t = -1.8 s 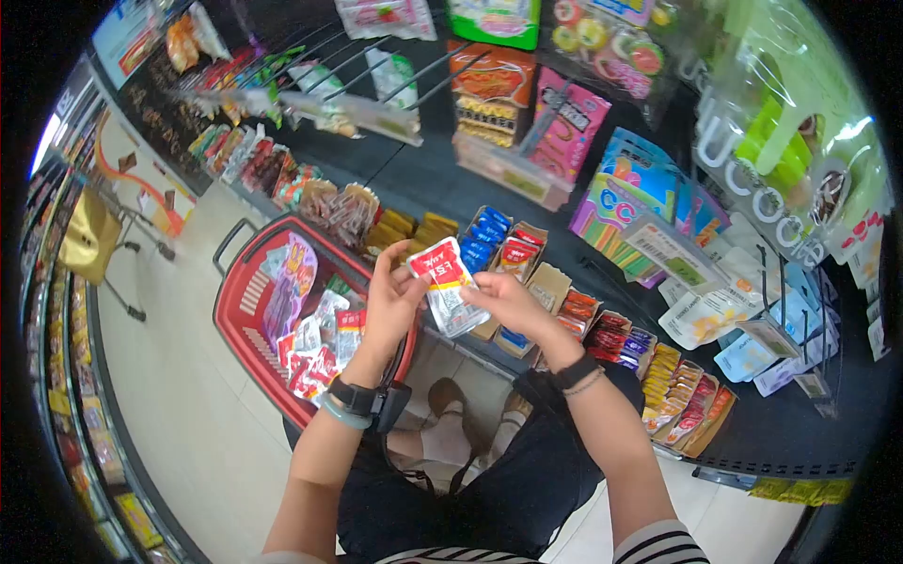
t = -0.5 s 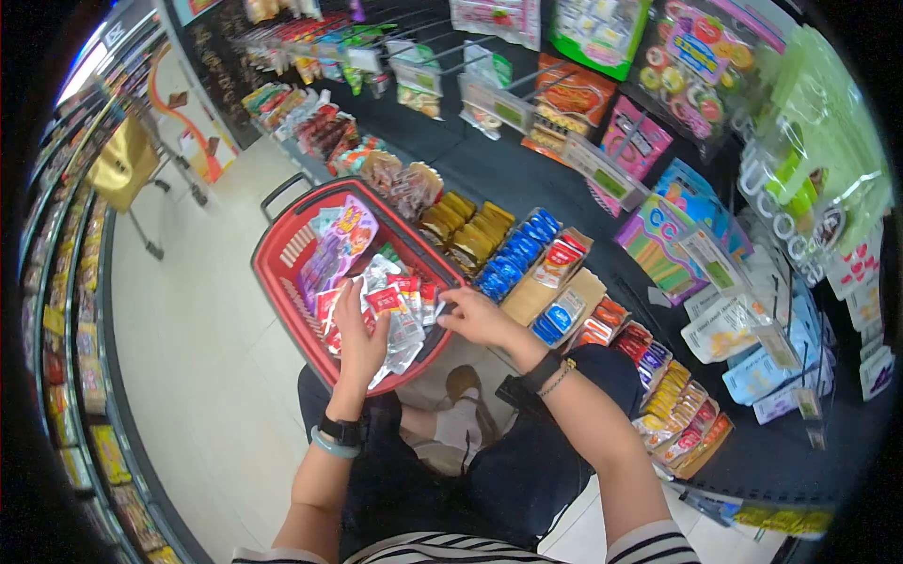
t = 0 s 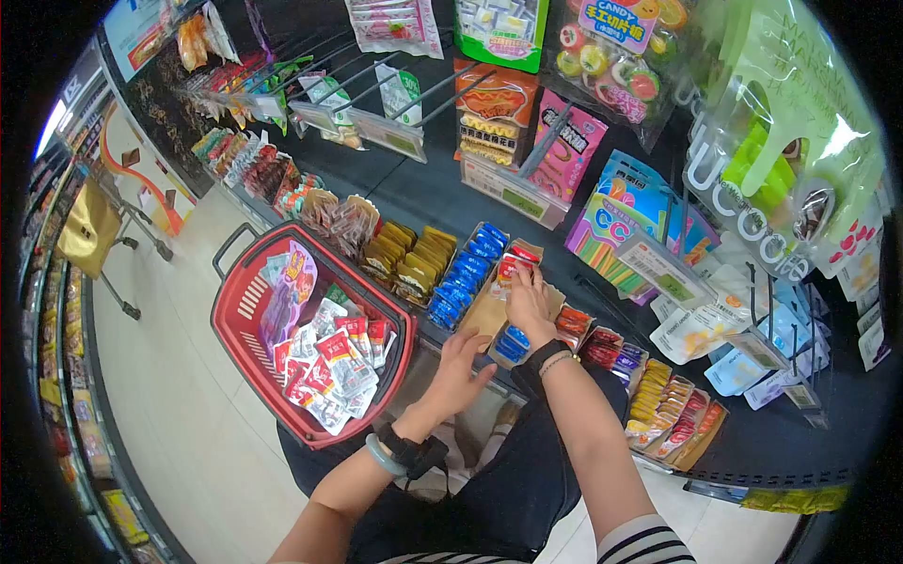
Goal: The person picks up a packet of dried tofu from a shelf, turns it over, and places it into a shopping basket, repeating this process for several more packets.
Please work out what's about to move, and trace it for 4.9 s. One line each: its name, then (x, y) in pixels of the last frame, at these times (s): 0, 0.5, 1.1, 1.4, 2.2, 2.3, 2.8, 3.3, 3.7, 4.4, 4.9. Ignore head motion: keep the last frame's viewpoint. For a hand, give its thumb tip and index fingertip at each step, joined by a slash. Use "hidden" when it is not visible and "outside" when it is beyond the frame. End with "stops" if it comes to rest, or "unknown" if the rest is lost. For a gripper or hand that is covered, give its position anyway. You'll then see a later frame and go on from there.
red and white dried tofu packet: (515, 269) (511, 279) (469, 314) (443, 328) (318, 351) (322, 339) (322, 339) hidden hidden hidden hidden
red and white dried tofu packet: hidden (517, 271) (517, 271) (517, 271) (517, 271) (517, 271) (522, 276) (504, 266) (421, 312) (393, 349) (387, 362)
left hand: (491, 367)/(487, 335) (493, 331)/(488, 311) (457, 323)/(465, 312) (414, 343)/(425, 323) (322, 373)/(280, 354) (350, 367)/(306, 341) (514, 272)/(514, 248) (483, 273)/(485, 265) (366, 303)/(362, 284) (345, 337)/(350, 342) (330, 355)/(337, 362)
right hand: (513, 294)/(517, 272) (507, 290)/(508, 285) (490, 279)/(483, 273) (456, 333)/(456, 327) (395, 359)/(391, 332) (434, 338)/(437, 319) (518, 297)/(525, 281) (525, 278)/(535, 253) (434, 332)/(431, 326) (409, 358)/(384, 353) (389, 402)/(370, 387)

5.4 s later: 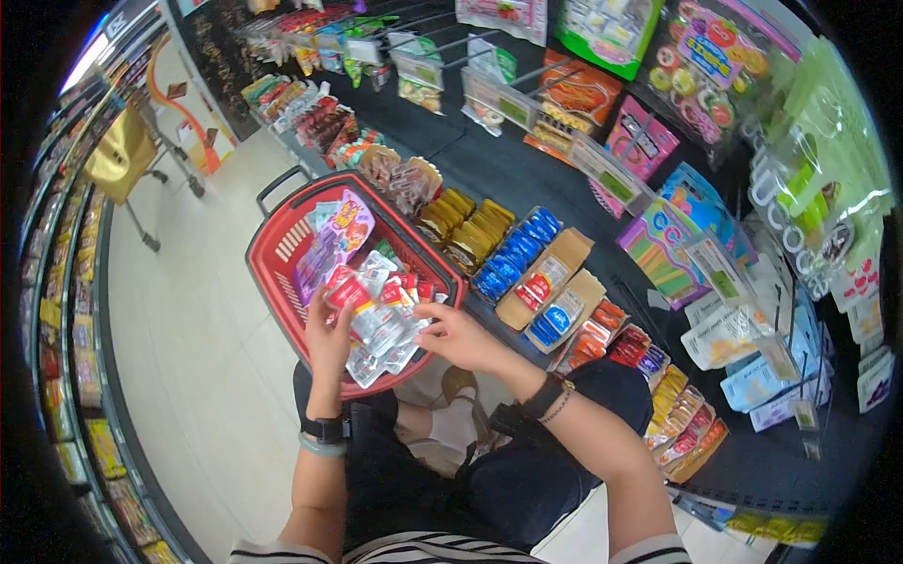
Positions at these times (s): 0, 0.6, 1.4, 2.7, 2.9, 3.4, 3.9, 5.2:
red and white dried tofu packet: (363, 309) (404, 306) (404, 306) hidden hidden hidden hidden hidden
red and white dried tofu packet: (542, 283) (542, 283) (565, 266) (464, 294) (440, 280) (396, 280) hidden hidden
red and white dried tofu packet: hidden hidden hidden (545, 280) (545, 280) (545, 280) (552, 278) (491, 314)
left hand: (348, 307)/(324, 287) (540, 292)/(541, 283) (559, 264)/(561, 266) (451, 246)/(466, 253) (427, 239)/(443, 248) (399, 279)/(391, 248) (537, 282)/(535, 289) (458, 260)/(459, 255)
right hand: (418, 335)/(416, 308) (531, 335)/(535, 313) (536, 337)/(532, 327) (475, 327)/(465, 303) (452, 305)/(444, 290) (461, 329)/(464, 313) (528, 366)/(521, 353) (494, 356)/(477, 335)

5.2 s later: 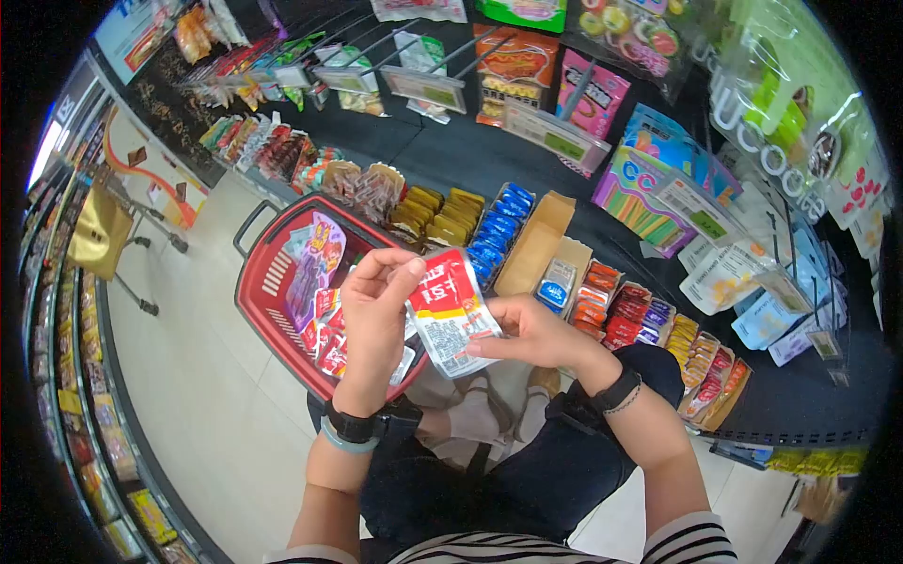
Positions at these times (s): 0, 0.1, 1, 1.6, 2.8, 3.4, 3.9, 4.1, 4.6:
red and white dried tofu packet: (451, 312) (448, 318) (567, 237) (569, 224) (429, 303) (361, 282) (372, 294) (378, 297) (381, 298)
left hand: (413, 263)/(413, 257) (417, 268)/(415, 261) (484, 286)/(485, 276) (500, 340)/(501, 336) (424, 264)/(426, 271) (369, 265)/(372, 267) (378, 275)/(386, 274) (384, 279)/(393, 277) (385, 278)/(391, 278)
right hand: (472, 351)/(453, 333) (467, 357)/(448, 340) (575, 236)/(584, 236) (576, 219)/(582, 221) (433, 271)/(442, 272) (382, 273)/(386, 270) (391, 281)/(394, 278) (394, 283)/(396, 282) (397, 282)/(400, 284)

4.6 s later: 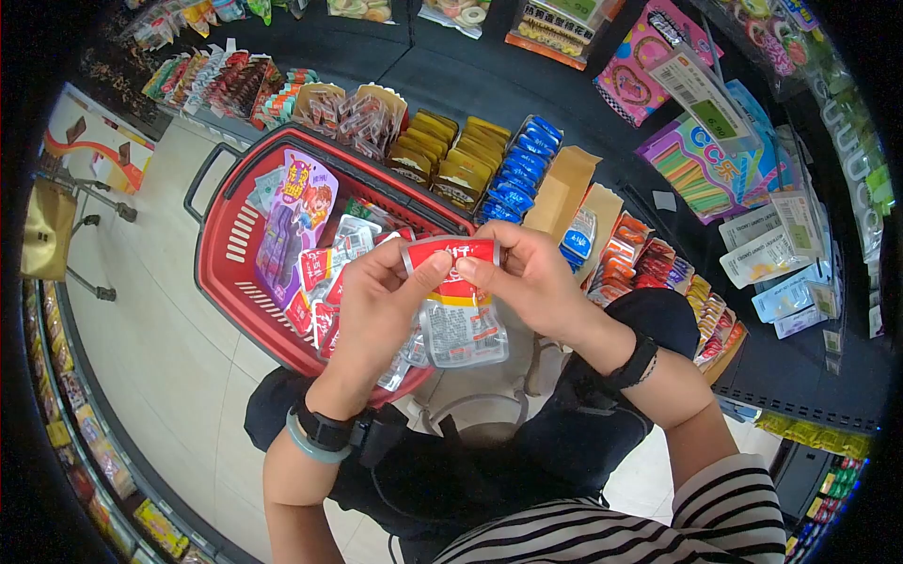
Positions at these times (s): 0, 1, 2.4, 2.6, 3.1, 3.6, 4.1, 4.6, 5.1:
red and white dried tofu packet: (459, 300) (467, 272) (471, 278) (485, 292) (495, 296) (499, 263) (487, 251) (504, 262) (542, 273)
left hand: (445, 258)/(449, 255) (464, 289)/(459, 287) (487, 314)/(479, 279) (494, 335)/(486, 295) (493, 337)/(486, 315) (478, 312)/(473, 290) (454, 297)/(441, 276) (444, 312)/(460, 308) (511, 275)/(509, 274)
right hand: (463, 264)/(463, 263) (490, 210)/(490, 238) (493, 262)/(480, 280) (516, 230)/(509, 251) (499, 254)/(493, 263) (541, 186)/(519, 208) (542, 181)/(517, 199) (535, 222)/(515, 213) (567, 256)/(551, 248)

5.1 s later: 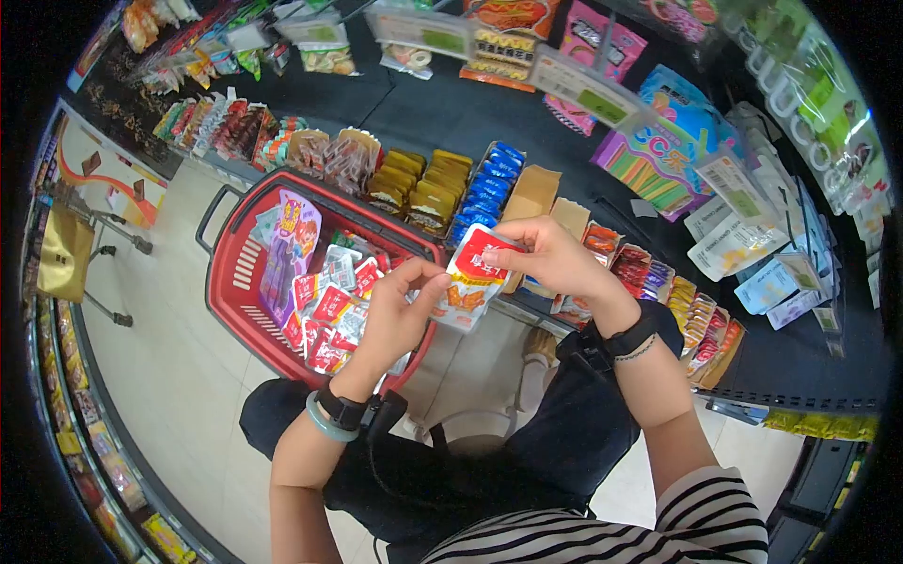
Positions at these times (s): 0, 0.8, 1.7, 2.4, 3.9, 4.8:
red and white dried tofu packet: (473, 278) (535, 199) (526, 194) (530, 187) (529, 199) (530, 190)
left hand: (447, 281)/(447, 281) (528, 241)/(523, 220) (532, 222)/(522, 199) (531, 236)/(515, 221) (524, 277)/(522, 253) (524, 279)/(522, 253)
right hand: (488, 259)/(479, 254) (553, 191)/(550, 183) (543, 198)/(539, 185) (543, 195)/(539, 177) (537, 198)/(538, 200) (535, 198)/(536, 188)

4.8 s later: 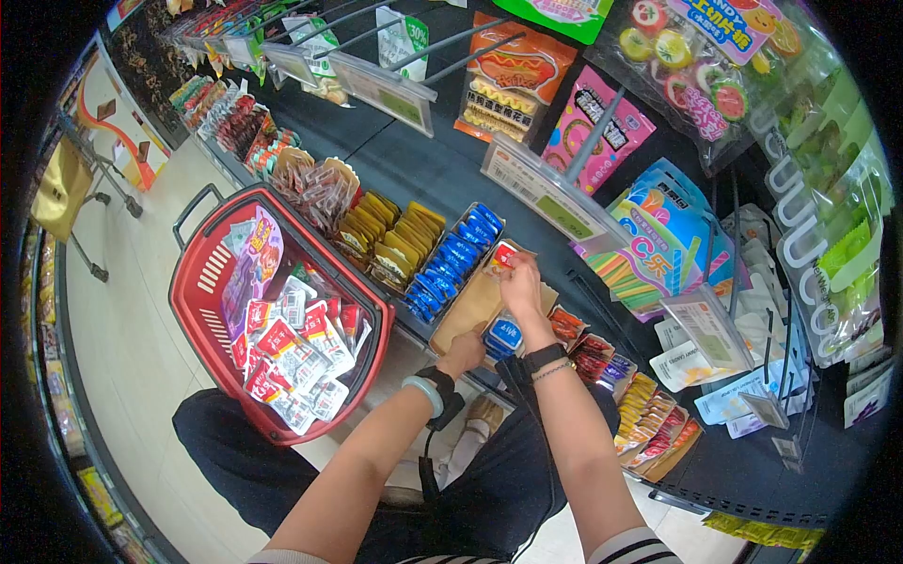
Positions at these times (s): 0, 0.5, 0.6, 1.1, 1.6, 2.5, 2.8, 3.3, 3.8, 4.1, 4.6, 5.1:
red and white dried tofu packet: (326, 338) (326, 338) (326, 338) (322, 338) (291, 334) (318, 347) (321, 355) (323, 333) (314, 343) (312, 358) (316, 368) (324, 336)
left hand: (480, 347)/(483, 320) (474, 369)/(473, 340) (428, 372)/(427, 347) (310, 356)/(296, 304) (283, 313)/(288, 305) (305, 322)/(305, 323) (308, 324)/(308, 325) (299, 307)/(313, 305) (276, 294)/(305, 311) (281, 311)/(288, 332) (281, 308)/(294, 334) (279, 299)/(281, 295)
right hand: (503, 272)/(508, 261) (443, 279)/(445, 264) (404, 291)/(404, 280) (328, 331)/(325, 303) (294, 330)/(298, 314) (311, 318)/(318, 319) (311, 319)/(321, 321) (319, 289)/(323, 300) (310, 294)/(297, 315) (303, 324)/(316, 335) (311, 294)/(304, 326) (322, 274)/(340, 304)

